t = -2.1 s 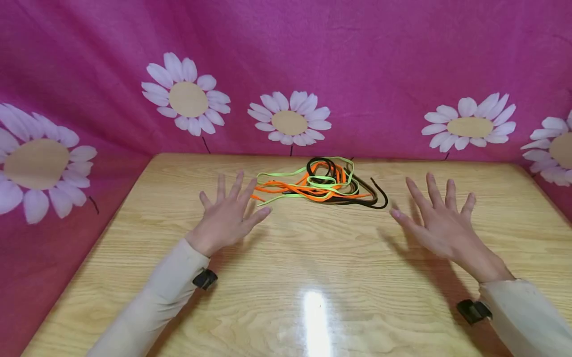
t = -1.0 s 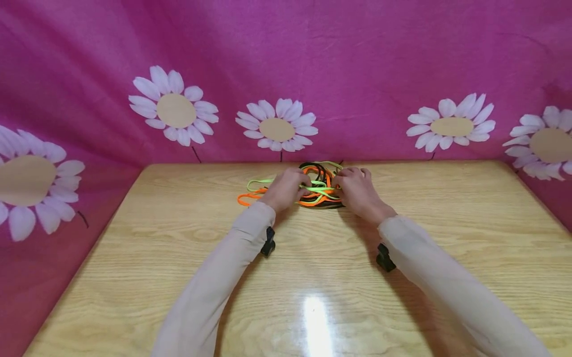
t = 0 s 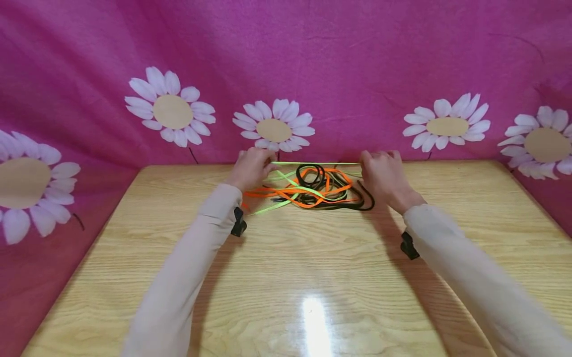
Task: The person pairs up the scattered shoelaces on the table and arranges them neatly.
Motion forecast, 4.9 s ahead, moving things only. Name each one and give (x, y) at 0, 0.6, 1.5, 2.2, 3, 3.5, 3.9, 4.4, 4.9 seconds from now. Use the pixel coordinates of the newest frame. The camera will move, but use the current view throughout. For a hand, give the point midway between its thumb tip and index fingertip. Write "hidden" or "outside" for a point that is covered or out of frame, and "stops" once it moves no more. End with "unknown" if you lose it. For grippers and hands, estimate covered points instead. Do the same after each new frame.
neon green shoelace: (317, 164) (315, 168) (330, 203) (330, 223) stops
neon green shoelace: (299, 190) (299, 190) (299, 190) (299, 190) (299, 190) (299, 190) (299, 190) (299, 190) (313, 201)
left hand: (281, 168) (236, 160) (208, 204) (205, 216) (207, 215) (205, 214) (208, 206) (275, 190) (301, 197)
right hand: (366, 169) (405, 168) (454, 208) (455, 221) stops

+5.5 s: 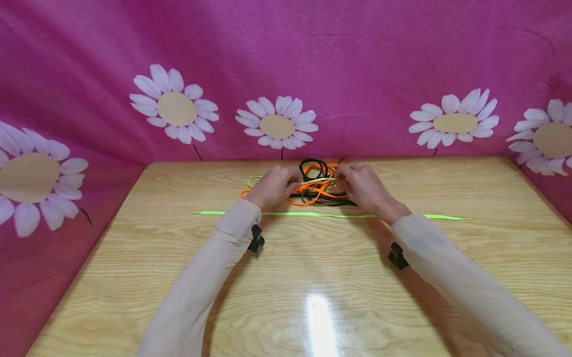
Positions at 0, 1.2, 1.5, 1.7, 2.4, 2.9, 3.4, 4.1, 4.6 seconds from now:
neon green shoelace: (318, 180) (317, 170) (321, 171) (326, 174) (335, 201) (332, 217) stops
left hand: (304, 184) (246, 171) (239, 173) (229, 175) (209, 195) (202, 212) stops
right hand: (340, 181) (393, 171) (415, 170) (434, 175) (472, 200) (468, 219) (465, 219) stops

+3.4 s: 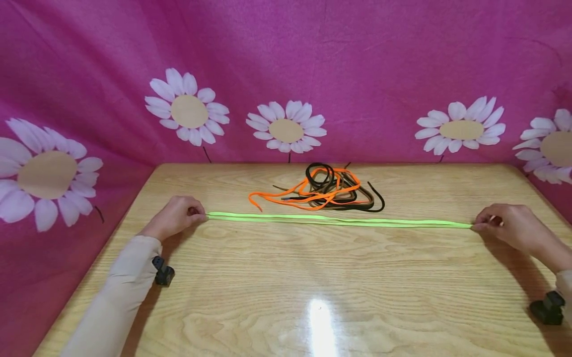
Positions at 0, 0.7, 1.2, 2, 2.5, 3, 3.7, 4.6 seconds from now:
orange shoelace: (301, 196) (301, 196) (301, 196) (301, 196) (330, 195) (330, 196) (332, 187) (327, 188)
left hand: (213, 217) (214, 216) (213, 216) (282, 192) (312, 200) (312, 201) (284, 189) (222, 183)
right hand: (472, 224) (469, 224) (469, 224) (386, 189) (351, 189) (349, 193) (368, 189) (436, 189)

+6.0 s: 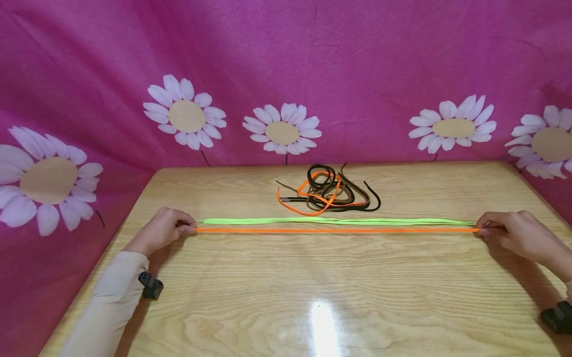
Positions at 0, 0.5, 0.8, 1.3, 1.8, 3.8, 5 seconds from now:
orange shoelace: (324, 207) (324, 207) (324, 207) (324, 207) (324, 207) (324, 186) (322, 220)
left hand: (204, 228) (205, 232) (205, 232) (204, 233) (205, 230) (249, 189) (200, 222)
right hand: (475, 230) (474, 237) (473, 237) (475, 236) (479, 236) (377, 188) (452, 213)

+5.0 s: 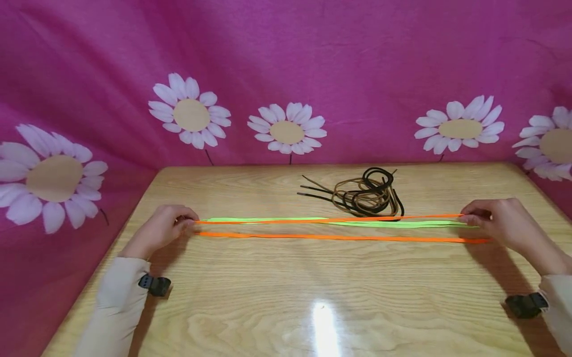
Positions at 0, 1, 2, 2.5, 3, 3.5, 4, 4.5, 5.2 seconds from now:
orange shoelace: (331, 220) (343, 237) stops
left hand: (204, 221) (207, 233) (208, 234) (206, 235) (206, 235) (206, 235) (208, 235) (209, 224) (323, 201)
right hand: (458, 215) (490, 240) (484, 239) (488, 241) (489, 242) (485, 238) (485, 236) (469, 217) (382, 204)

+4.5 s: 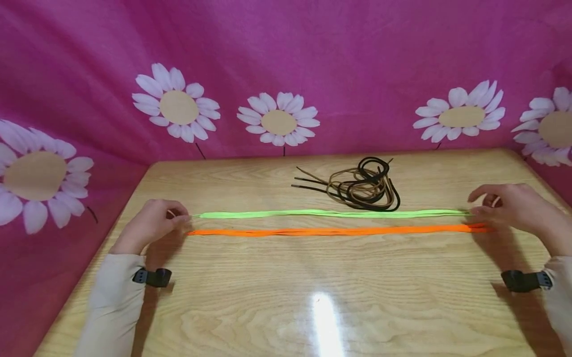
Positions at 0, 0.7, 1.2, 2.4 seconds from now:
brown shoelace: (342, 180) (342, 180) (343, 178) (336, 170)
left hand: (201, 220) (317, 193) (338, 183) (278, 171)
right hand: (465, 206) (377, 196) (358, 186) (401, 175)

